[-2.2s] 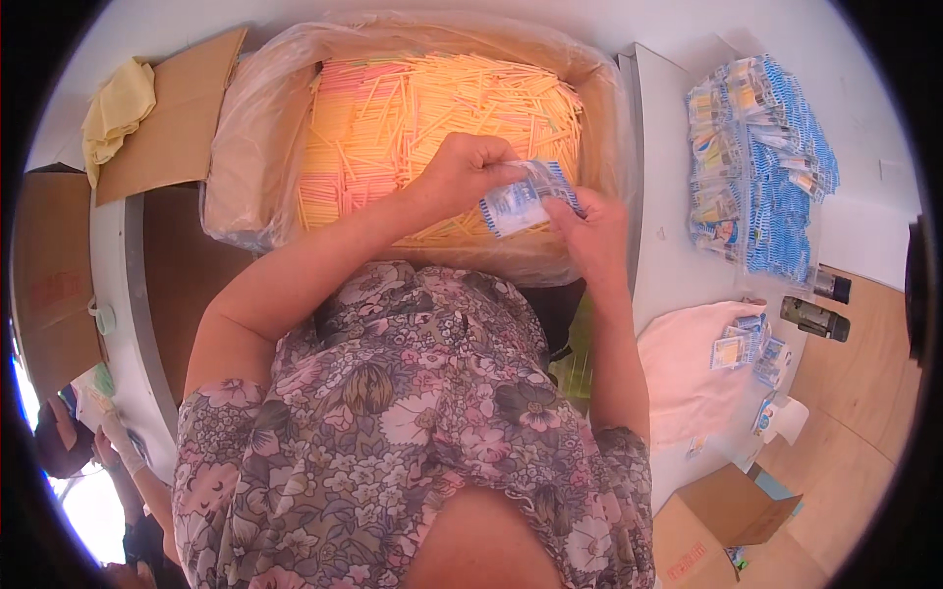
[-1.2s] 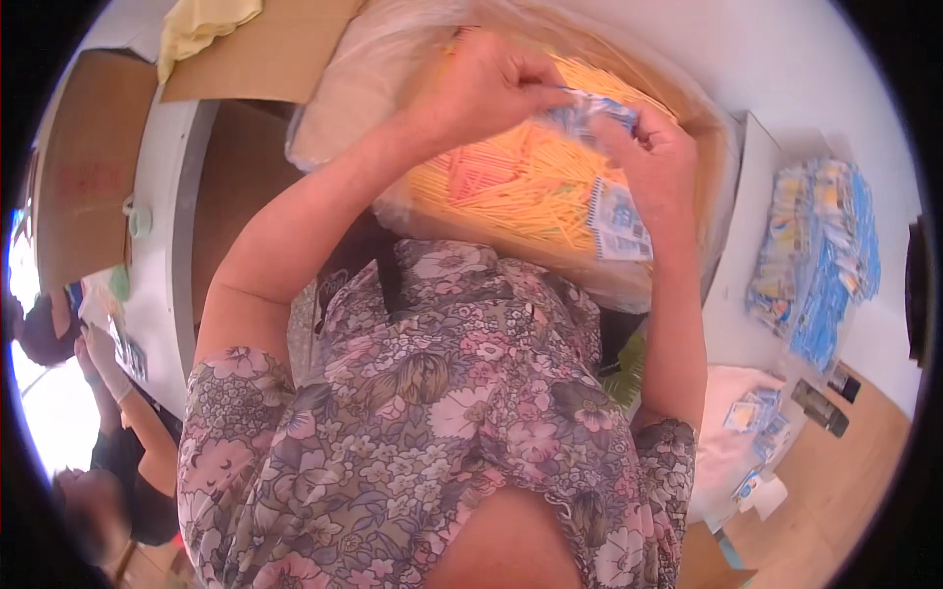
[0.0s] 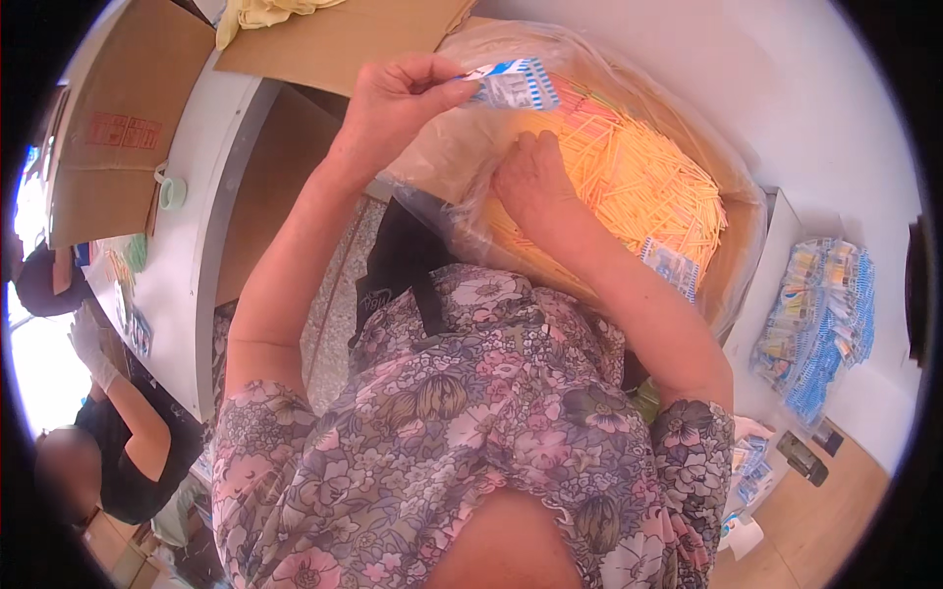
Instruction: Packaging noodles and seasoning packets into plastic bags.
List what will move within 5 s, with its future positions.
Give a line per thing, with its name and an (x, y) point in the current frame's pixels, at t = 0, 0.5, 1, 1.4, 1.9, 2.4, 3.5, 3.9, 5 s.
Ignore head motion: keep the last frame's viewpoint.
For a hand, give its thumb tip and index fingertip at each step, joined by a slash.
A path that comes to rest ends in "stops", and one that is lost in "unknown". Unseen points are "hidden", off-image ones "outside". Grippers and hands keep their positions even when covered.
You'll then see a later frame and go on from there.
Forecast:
blue and white plastic pouch: (511, 87) (570, 257) (642, 215) (650, 206) (670, 202) (747, 437) (733, 462) stops
blue and white plastic pouch: (670, 268) (670, 268) (670, 268) (670, 268) (670, 268) (664, 264) (662, 192) (505, 97) (488, 143)
bunch of pink and yellow noodle sticks: hidden hidden (684, 191) (697, 223) (653, 203) (738, 431) hidden hidden hidden
left hand: (470, 90)/(471, 86) (551, 223)/(554, 216) (623, 200)/(627, 203) (612, 187)/(617, 184) (635, 192)/(640, 198) (639, 243)/(647, 222) (635, 162)/(630, 156) (495, 94)/(495, 89) (468, 140)/(463, 139)
right hand: (515, 178)/(507, 163) (591, 199)/(596, 189) (683, 161)/(683, 174) (710, 166)/(714, 195) (707, 185)/(704, 186) (752, 426)/(765, 420) (668, 174)/(673, 171) (525, 177)/(533, 166) (488, 164)/(471, 141)

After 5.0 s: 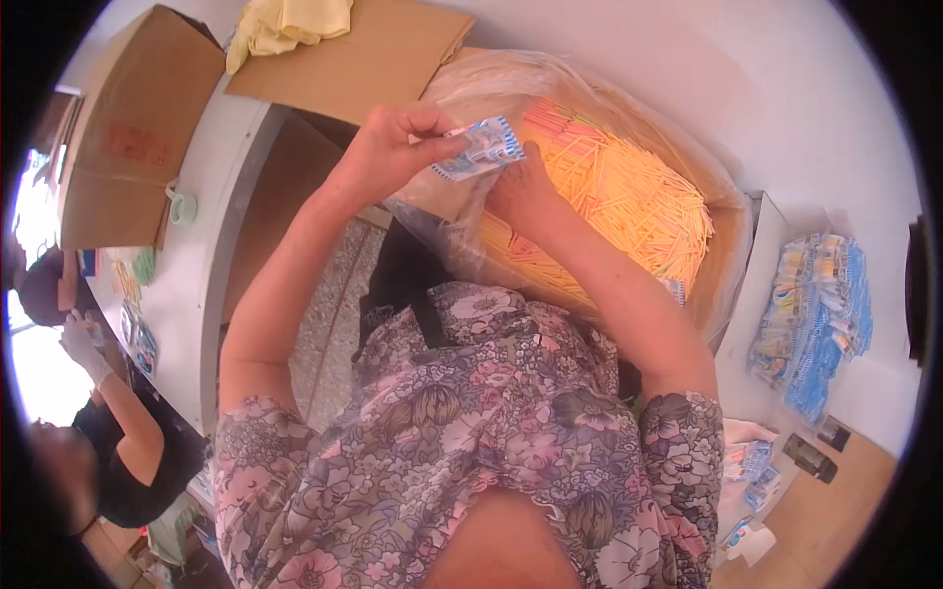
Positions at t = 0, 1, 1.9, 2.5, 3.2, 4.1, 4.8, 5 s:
blue and white plastic pouch: (477, 149) (594, 280) (642, 302) (647, 282) (668, 271) (733, 454) (740, 449) (740, 449)
blue and white plastic pouch: (670, 292) (670, 292) (670, 292) (670, 292) (670, 292) (650, 275) (650, 259) (649, 263)
bunch of yellow noodle sticks: hidden (626, 233) (658, 261) (692, 306) (652, 275) hidden hidden hidden
left hand: (460, 149)/(456, 149) (584, 261)/(585, 253) (632, 282)/(631, 278) (618, 261)/(624, 256) (647, 268)/(650, 270) (620, 253)/(657, 222) (627, 246)/(642, 230) (621, 249)/(638, 235)
right hand: (482, 175)/(465, 153) (622, 241)/(628, 229) (672, 240)/(672, 253) (700, 266)/(697, 283) (700, 274)/(711, 267) (740, 456)/(751, 470) (672, 285)/(694, 269) (669, 278)/(693, 261)

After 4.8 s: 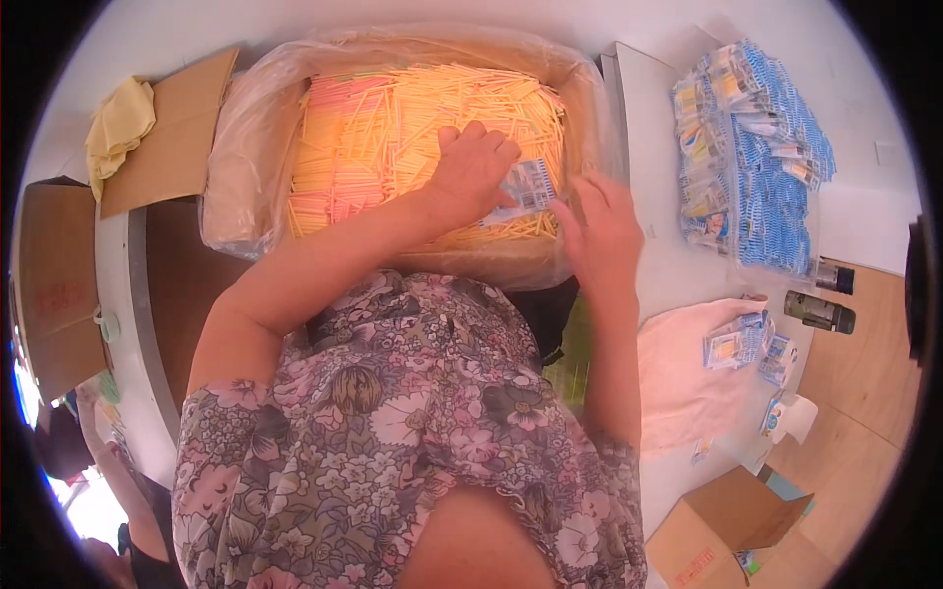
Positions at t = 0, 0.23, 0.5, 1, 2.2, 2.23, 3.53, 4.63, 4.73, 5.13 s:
blue and white plastic pouch: (520, 190) (521, 195) (521, 183) (342, 128) (284, 202) (289, 211) (278, 213) (300, 225) (317, 211) (361, 206)
bunch of pink and yellow noodle sticks: hidden hidden hidden hidden hidden hidden (270, 173) (301, 185) (323, 171) (372, 156)
left hand: (509, 193)/(513, 169) (505, 198)/(511, 176) (514, 183)/(514, 168) (360, 124)/(355, 121) (283, 195)/(285, 195) (290, 204)/(292, 203) (283, 208)/(292, 200) (313, 221)/(318, 217) (335, 205)/(340, 202) (385, 193)/(391, 193)
right hand: (563, 206)/(577, 179) (557, 201)/(574, 173) (537, 191)/(553, 174) (396, 129)/(407, 119) (378, 187)/(374, 179) (385, 187)/(382, 180) (406, 182)/(407, 179) (406, 141)/(413, 140) (390, 150)/(402, 151) (393, 165)/(407, 165)

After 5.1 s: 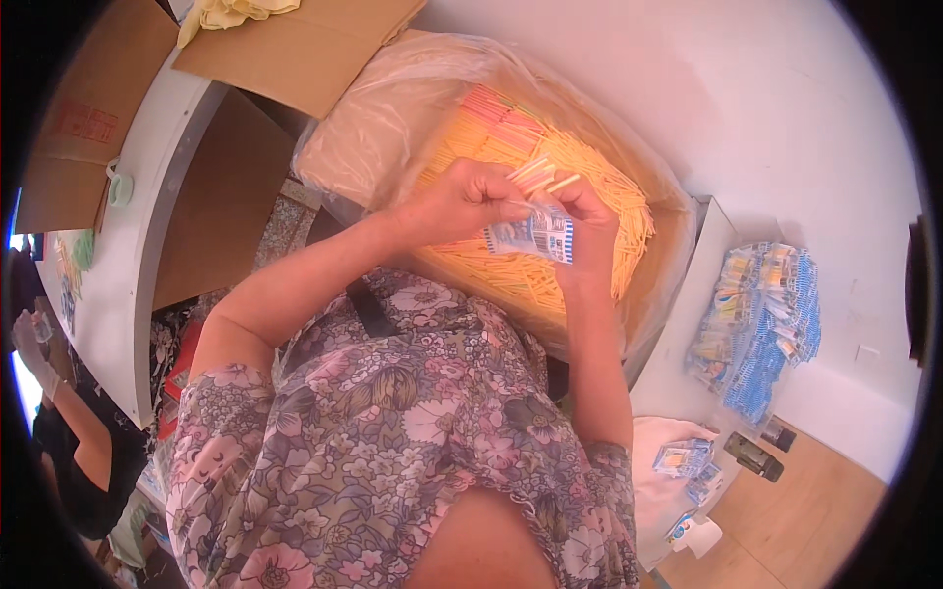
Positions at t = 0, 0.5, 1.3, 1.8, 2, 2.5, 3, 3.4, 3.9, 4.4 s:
blue and white plastic pouch: (530, 233) (552, 249) (571, 237) (592, 262) (589, 274) (619, 268) (661, 449) (661, 444) hidden hidden
bunch of pink and yellow noodle sticks: (530, 175) (562, 195) (607, 254) (633, 292) (627, 284) (610, 271) (659, 447) (660, 442) hidden hidden
stack of filled blue pouches: (685, 458) (685, 458) (685, 458) (685, 458) (685, 458) (685, 458) (685, 458) (681, 444) (687, 445) (704, 469)
left hand: (524, 216)/(525, 217) (544, 237)/(543, 232) (560, 230)/(561, 237) (574, 255)/(583, 252) (567, 268)/(577, 266) (603, 263)/(605, 269) (611, 415)/(620, 412) (639, 447)/(646, 441) (635, 441)/(650, 436) (677, 466)/(713, 461)
right hand: (542, 195)/(554, 203) (554, 218)/(569, 224) (575, 272)/(587, 280) (649, 244)/(645, 259) (638, 239)/(636, 255) (659, 273)/(661, 269) (665, 453)/(674, 450) (668, 445)/(681, 451) (668, 439)/(676, 439) (681, 456)/(694, 454)

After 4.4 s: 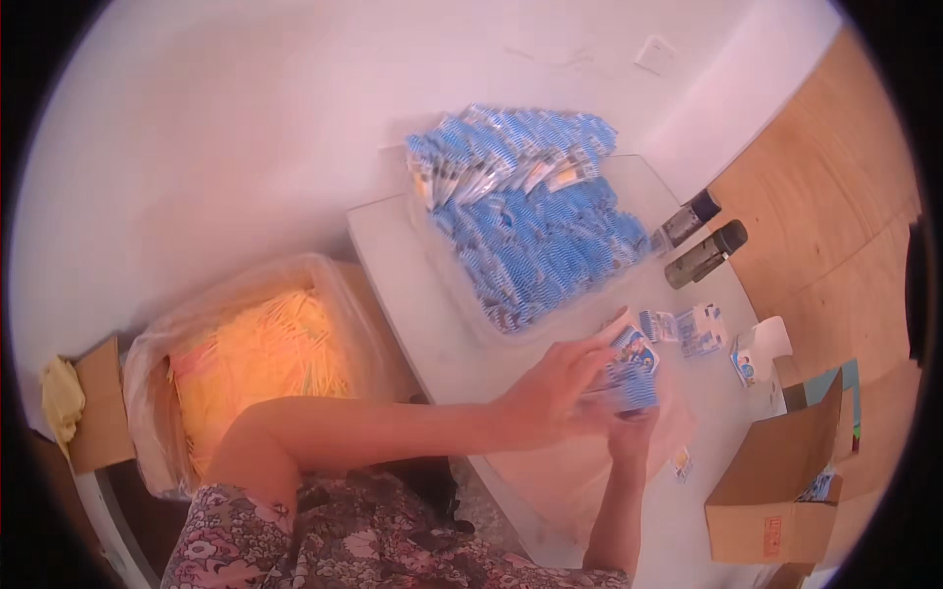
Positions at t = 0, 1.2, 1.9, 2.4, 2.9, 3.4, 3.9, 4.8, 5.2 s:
stack of filled blue pouches: (619, 383) (623, 319) (619, 151) (556, 159) (562, 156) (557, 158) (554, 151) stops
left hand: (596, 415)/(616, 365) (564, 185)/(589, 138) (536, 167)/(546, 145) (542, 156)/(558, 126) (542, 158)/(559, 123) (552, 159)/(568, 135) (573, 154)/(597, 117) (237, 378)/(242, 369) (254, 374)/(262, 363)
right hand: (602, 395)/(622, 369) (603, 345)/(621, 311) (616, 151)/(625, 144) (564, 149)/(561, 144) (567, 176)/(568, 178) (556, 173)/(557, 170) (595, 236)/(598, 226) (694, 339)/(706, 334) (687, 337)/(693, 315)

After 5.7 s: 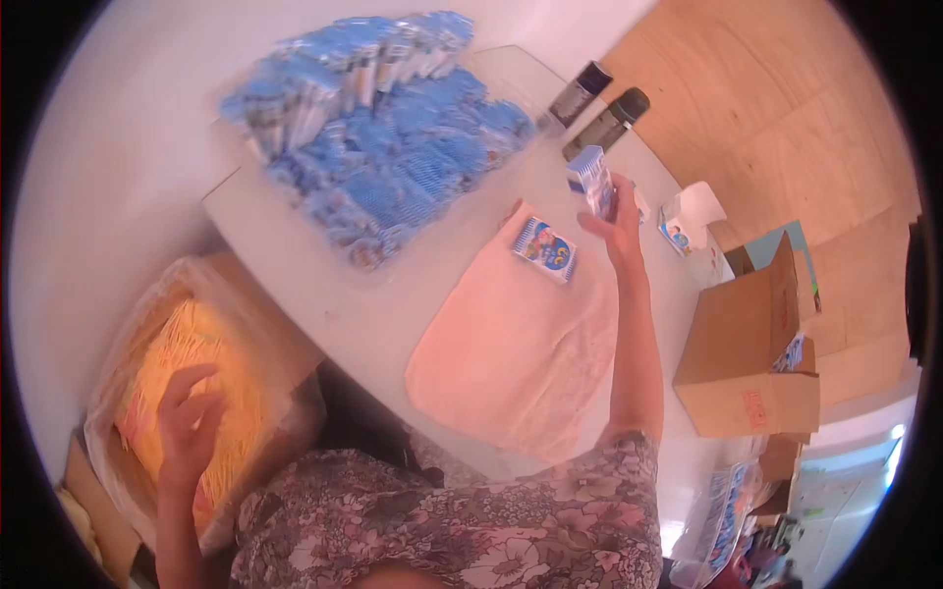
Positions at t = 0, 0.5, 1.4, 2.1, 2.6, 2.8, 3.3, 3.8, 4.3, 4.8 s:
stack of empty blue and white pouches: (592, 181) (204, 411) (107, 459) (181, 450) (176, 395) (183, 406) (188, 394) (193, 383) (157, 441) (184, 557)
left hand: (223, 402)/(220, 387) (234, 418)/(212, 376) (110, 466)/(100, 444) (170, 465)/(166, 476) (138, 406)/(132, 391) (153, 387)/(166, 396) (255, 464)/(235, 468) (184, 388)/(174, 366) (177, 452)/(160, 444) (185, 578)/(168, 562)
right hand: (578, 223)/(595, 183) (231, 416)/(209, 329) (102, 453)/(99, 437) (158, 374)/(152, 386) (194, 388)/(198, 342) (205, 393)/(200, 366) (211, 330)/(212, 360) (211, 374)/(204, 312) (173, 414)/(172, 409) (149, 463)/(150, 462)

